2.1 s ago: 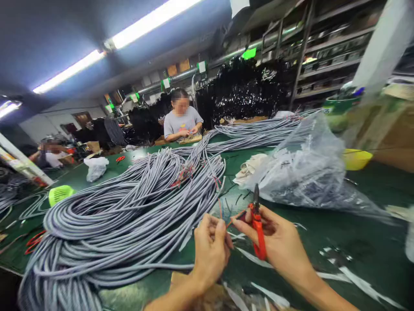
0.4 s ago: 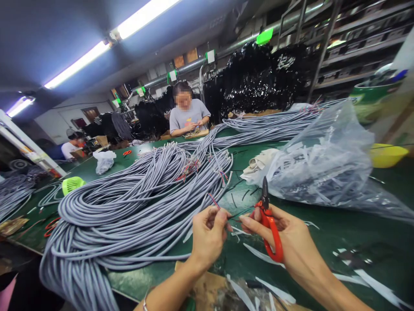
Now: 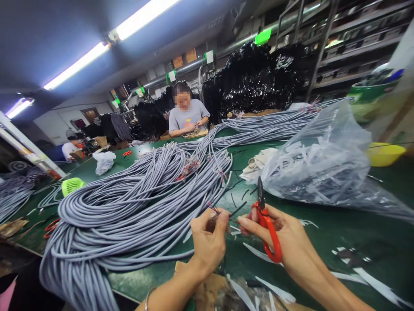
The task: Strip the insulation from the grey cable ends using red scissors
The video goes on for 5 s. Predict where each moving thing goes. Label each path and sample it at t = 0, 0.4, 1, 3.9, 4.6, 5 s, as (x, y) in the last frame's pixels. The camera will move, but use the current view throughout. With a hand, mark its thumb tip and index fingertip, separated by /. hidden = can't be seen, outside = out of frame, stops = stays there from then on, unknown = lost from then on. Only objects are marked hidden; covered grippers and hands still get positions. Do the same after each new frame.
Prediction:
red-handled scissors: (265, 223) (262, 226) (250, 243) (265, 220) (269, 216) (269, 216)
grey cable with exposed coloured wires: (218, 218) (199, 206) (220, 217) hidden hidden hidden
grey cable with white-wrapped end: hidden hidden hidden hidden (154, 230) (216, 209)
left hand: (225, 211)/(229, 222) (208, 203)/(207, 206) (216, 229)/(230, 240) outside (159, 226)/(161, 230) (217, 210)/(220, 219)
right hand: (235, 224)/(253, 223) (236, 218)/(249, 221) (234, 229)/(242, 237) (257, 213)/(265, 219) (291, 215)/(286, 222) (285, 244)/(265, 243)

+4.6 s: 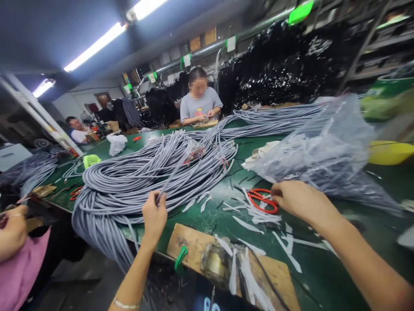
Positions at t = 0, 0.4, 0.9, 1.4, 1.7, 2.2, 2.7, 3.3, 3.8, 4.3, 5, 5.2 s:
grey cable with white-wrapped end: (160, 195) (214, 185) (214, 194) (221, 203) (223, 205) (217, 196) (220, 199) (225, 207) (218, 195) (220, 201) stops
thin metal pick: hidden hidden hidden hidden hidden (246, 209) (240, 211) (240, 210) (241, 209) (241, 210) (239, 210) (233, 214)
left hand: (164, 193)/(165, 196) (214, 187)/(216, 194) (217, 194)/(220, 190) (222, 206)/(227, 204) (221, 206)/(227, 209) (215, 197)/(226, 198) (218, 201)/(228, 202) (221, 204)/(231, 208) (217, 196)/(223, 199) (220, 200)/(225, 204) stops
right hand: (279, 195)/(274, 201) (268, 217)/(252, 215) (252, 211)/(248, 214) (229, 185)/(233, 198) (223, 195)/(230, 204) (233, 198)/(231, 205) (228, 200)/(227, 213) (224, 217)/(220, 221) (227, 198)/(229, 209) (226, 199)/(226, 211) (226, 200)/(224, 207) (225, 203)/(222, 205)

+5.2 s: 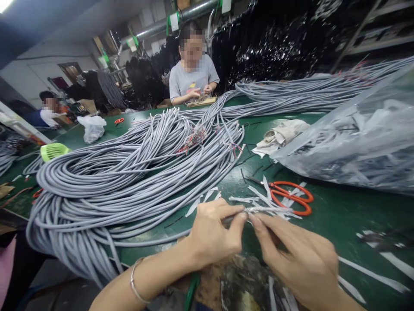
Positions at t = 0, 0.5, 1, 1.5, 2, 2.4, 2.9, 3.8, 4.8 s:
grey cable with white-wrapped end: (245, 212) (241, 205) (243, 208) (234, 197) (244, 208) (243, 211) (242, 206) (237, 203) (234, 204)
thin metal pick: (275, 238) (284, 229) (284, 232) (286, 227) (279, 233) (276, 238) (287, 231) (290, 239) hidden
left hand: (244, 212)/(249, 211) (239, 207)/(244, 207) (241, 210)/(245, 209) (233, 197)/(239, 204) (242, 210)/(248, 210) (240, 211)/(247, 212) (241, 208)/(246, 214) (236, 205)/(242, 204) (237, 208)/(244, 209)
right hand: (257, 218)/(251, 220) (261, 212)/(258, 221) (259, 209)/(256, 221) (259, 209)/(256, 226) (259, 211)/(250, 220) (256, 219)/(250, 223) (264, 209)/(257, 220) (268, 215)/(258, 220) (262, 243)/(247, 247)

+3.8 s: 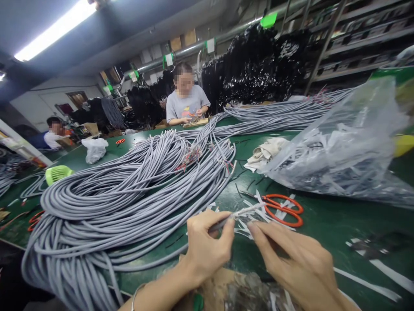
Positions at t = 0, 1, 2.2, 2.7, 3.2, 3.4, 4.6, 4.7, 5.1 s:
grey cable with white-wrapped end: (232, 217) (230, 218) (240, 223) (233, 221) (236, 219) (241, 223) (237, 218) stops
thin metal pick: (277, 247) hidden (274, 250) (265, 245) (274, 240) (274, 241) (279, 237) stops
left hand: (231, 218)/(236, 218) (232, 222)/(239, 223) (237, 226)/(244, 221) (232, 221)/(242, 223) (233, 222)/(241, 225) (238, 228)/(245, 226) (232, 222)/(239, 220) (233, 224)/(240, 220) (234, 225)/(242, 223)
right hand: (257, 225)/(250, 231) (253, 252)/(242, 258) (253, 229)/(246, 233) (250, 226)/(242, 231) (250, 219)/(248, 234) (252, 221)/(246, 236) (258, 219)/(254, 225) stops

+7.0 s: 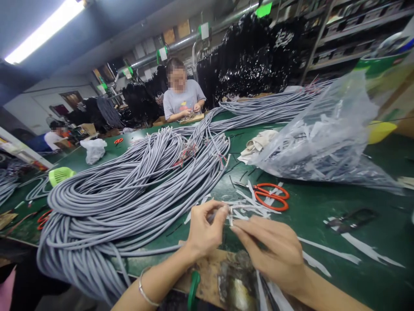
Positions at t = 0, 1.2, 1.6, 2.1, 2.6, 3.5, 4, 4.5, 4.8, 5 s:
grey cable with white-wrapped end: (227, 210) (227, 209) (217, 197) (228, 202) (223, 201) (227, 206) (227, 205) (230, 211) (225, 202) (224, 201)
thin metal pick: (257, 240) (256, 223) (245, 214) (260, 197) (254, 220) (258, 223) (259, 225) (258, 233) (269, 245) (265, 206)
left hand: (229, 205)/(232, 214) (227, 206)/(229, 208) (224, 197)/(220, 195) (233, 204)/(230, 207) (227, 202)/(226, 208) (228, 209)/(229, 210) (224, 206)/(229, 207) (228, 213)/(234, 220) (223, 201)/(226, 205) (227, 200)/(226, 209)
right hand: (240, 222)/(235, 227) (236, 211)/(233, 225) (225, 208)/(234, 201) (237, 189)/(242, 200) (235, 207)/(235, 223) (238, 209)/(238, 226) (240, 210)/(244, 231) (238, 214)/(238, 233) (239, 232)/(247, 248) (235, 201)/(247, 195)

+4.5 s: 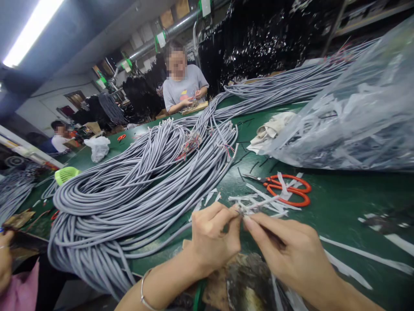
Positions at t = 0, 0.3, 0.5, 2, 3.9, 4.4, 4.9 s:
grey cable with white-wrapped end: (238, 210) (231, 199) (230, 199) (239, 223) (218, 217) (231, 202) (230, 215)
thin metal pick: (273, 238) (287, 253) (280, 204) hidden hidden (316, 209) (266, 218)
left hand: (235, 212)/(243, 219) (230, 198)/(233, 202) (234, 199)/(233, 207) (238, 221)/(227, 230) (217, 190)/(214, 210) (238, 205)/(233, 206) (230, 195)/(228, 213)
right hand: (248, 215)/(248, 235) (249, 236)/(259, 254) (243, 198)/(258, 190) (272, 180)/(286, 182) unknown

